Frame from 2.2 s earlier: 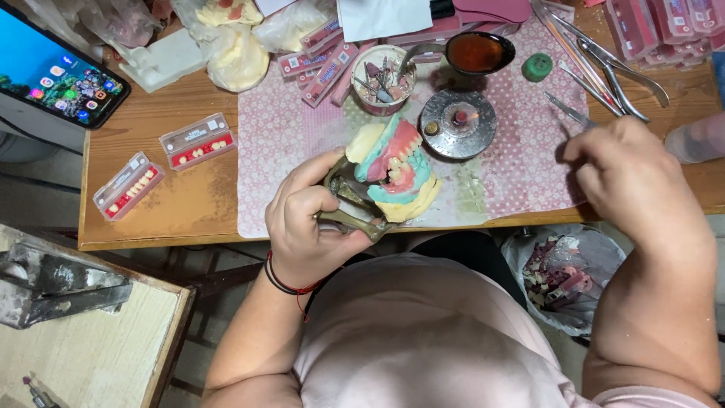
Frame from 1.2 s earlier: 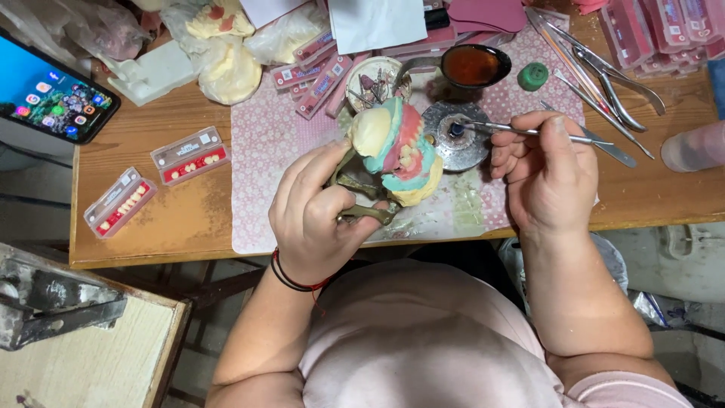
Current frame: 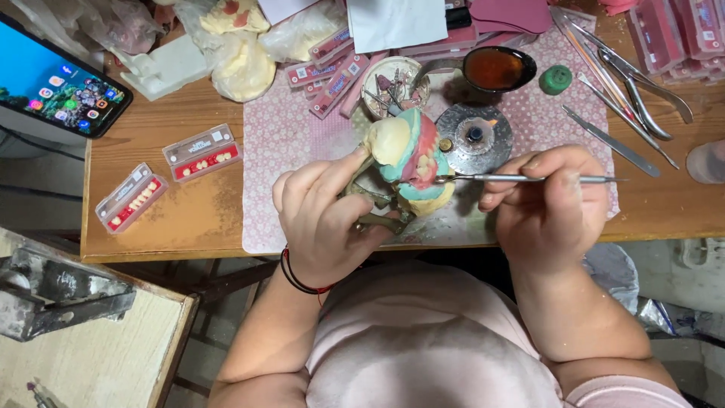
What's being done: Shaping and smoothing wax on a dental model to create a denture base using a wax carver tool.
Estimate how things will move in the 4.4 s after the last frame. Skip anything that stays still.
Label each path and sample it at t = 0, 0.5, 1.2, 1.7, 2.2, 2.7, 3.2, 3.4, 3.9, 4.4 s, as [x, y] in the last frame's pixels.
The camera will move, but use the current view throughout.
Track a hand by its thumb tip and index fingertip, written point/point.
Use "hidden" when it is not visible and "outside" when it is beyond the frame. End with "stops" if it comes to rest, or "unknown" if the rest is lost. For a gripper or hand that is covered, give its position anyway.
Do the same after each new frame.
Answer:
metal wax carver: [528, 178] [513, 187] [557, 166] [571, 134] [570, 137] [569, 138] [524, 215] [518, 217] [516, 214] [583, 109]
right hand: [560, 172]/[533, 173] [531, 188]/[513, 181] [580, 164]/[562, 157] [598, 121]/[566, 125] [594, 124]/[565, 128] [589, 125]/[563, 130] [554, 229]/[515, 209] [543, 233]/[509, 213] [531, 230]/[506, 211] [600, 96]/[568, 97]

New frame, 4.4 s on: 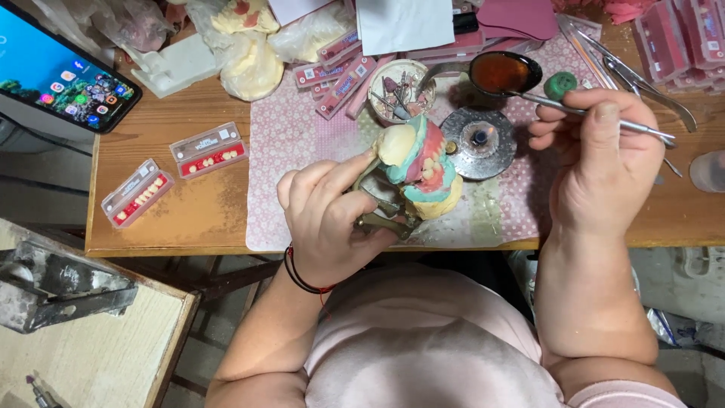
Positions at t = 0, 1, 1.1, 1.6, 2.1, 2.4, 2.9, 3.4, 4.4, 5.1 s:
metal wax carver: [587, 114] [528, 207] [528, 209] [527, 209] [522, 225] [512, 229] [524, 222] [516, 230] [534, 218] [525, 227]
right hand: [604, 101]/[573, 102] [546, 221]/[517, 203] [545, 218]/[518, 205] [545, 221]/[518, 205] [541, 246]/[512, 223] [520, 247]/[500, 227] [541, 243]/[515, 222] [533, 252]/[506, 232] [553, 229]/[525, 216] [546, 247]/[517, 229]

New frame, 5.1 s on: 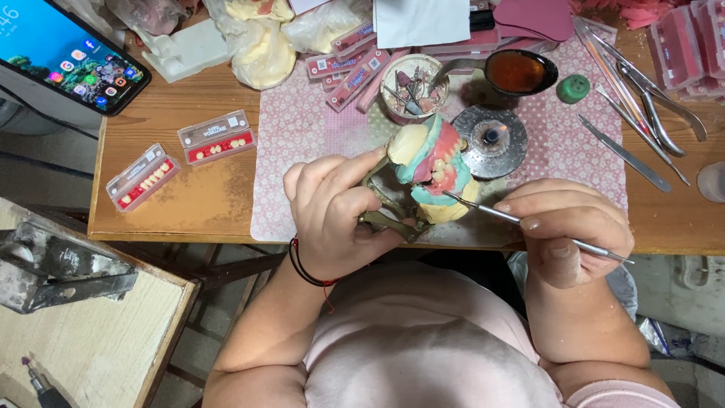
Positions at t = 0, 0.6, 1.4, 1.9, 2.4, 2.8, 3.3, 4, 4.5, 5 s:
metal wax carver: [538, 227] [556, 213] [557, 212] [559, 208] [610, 109] [622, 119] [549, 195] [558, 192] stops
right hand: [560, 246]/[529, 229] [573, 219]/[551, 214] [575, 215]/[555, 212] [575, 212]/[556, 208] [632, 94]/[608, 98] [653, 110]/[628, 108] [578, 199]/[553, 191] [580, 194]/[564, 187] [581, 190]/[566, 183] [582, 187]/[568, 181]

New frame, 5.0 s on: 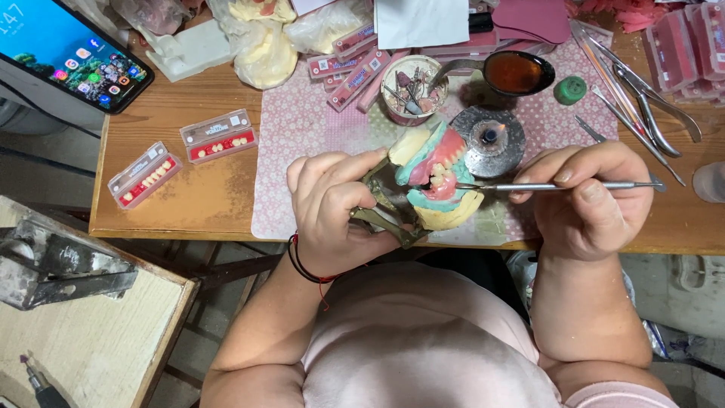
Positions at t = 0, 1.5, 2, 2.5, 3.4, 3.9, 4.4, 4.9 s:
dental model on metal articulator: [424, 181] [423, 184] [416, 173] [414, 169] [415, 170] [416, 171] stops
metal wax carver: [558, 186] [573, 171] [593, 136] [598, 112] [526, 194] [530, 195] [536, 193] [543, 202]
right hand: [579, 186]/[565, 180] [611, 165]/[574, 162] [627, 119]/[595, 127] [622, 99]/[592, 103] [548, 204]/[527, 191] [553, 204]/[532, 192] [556, 198]/[536, 189] [565, 207]/[544, 199]

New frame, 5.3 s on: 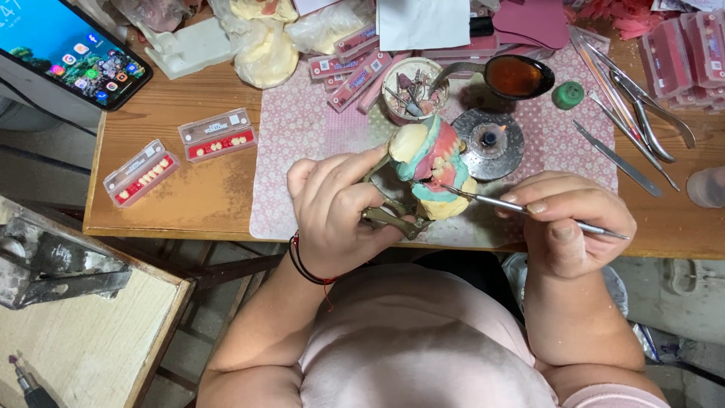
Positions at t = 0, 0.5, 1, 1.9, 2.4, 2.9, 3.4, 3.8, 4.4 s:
metal wax carver: [535, 212] [549, 201] [546, 201] [549, 199] [552, 200] [577, 148] [581, 149] [580, 149] [540, 207]
left hand: [402, 205]/[372, 200] [414, 208]/[372, 198] [412, 208]/[372, 197] [414, 212]/[371, 197] [415, 212]/[371, 197] [414, 205]/[369, 197] [414, 204]/[371, 198] [409, 202]/[370, 203] [412, 207]/[369, 203]
right hand: [556, 222]/[535, 213] [571, 206]/[550, 198] [569, 208]/[547, 200] [579, 205]/[552, 196] [585, 208]/[550, 195] [608, 135]/[583, 148] [615, 134]/[588, 147] [613, 134]/[588, 148] [574, 233]/[538, 208]

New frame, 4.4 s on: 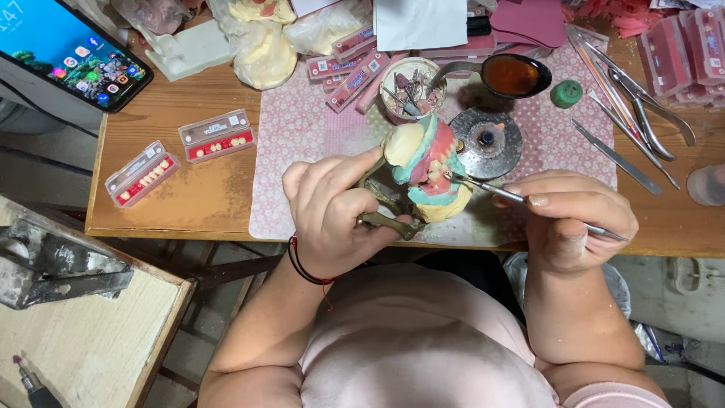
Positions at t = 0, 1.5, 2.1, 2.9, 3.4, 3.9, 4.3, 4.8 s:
dental model on metal articulator: [417, 178] [417, 180] [418, 214] [434, 187] [394, 176] [392, 174] [400, 167] [401, 173]
metal wax carver: [537, 206] [555, 213] [520, 142] [543, 157] [505, 183] [616, 138] [598, 103] [587, 138]
left hand: [409, 207]/[367, 203] [411, 211]/[366, 201] [389, 233]/[364, 208] [407, 259]/[367, 219] [427, 223]/[339, 161] [419, 215]/[351, 148] [424, 206]/[364, 139] [427, 211]/[367, 150]
right hand: [570, 232]/[535, 207] [582, 229]/[551, 214] [471, 278]/[517, 195] [420, 254]/[510, 199] [387, 285]/[468, 208] [615, 141]/[589, 111] [625, 96]/[601, 94] [624, 132]/[592, 133]

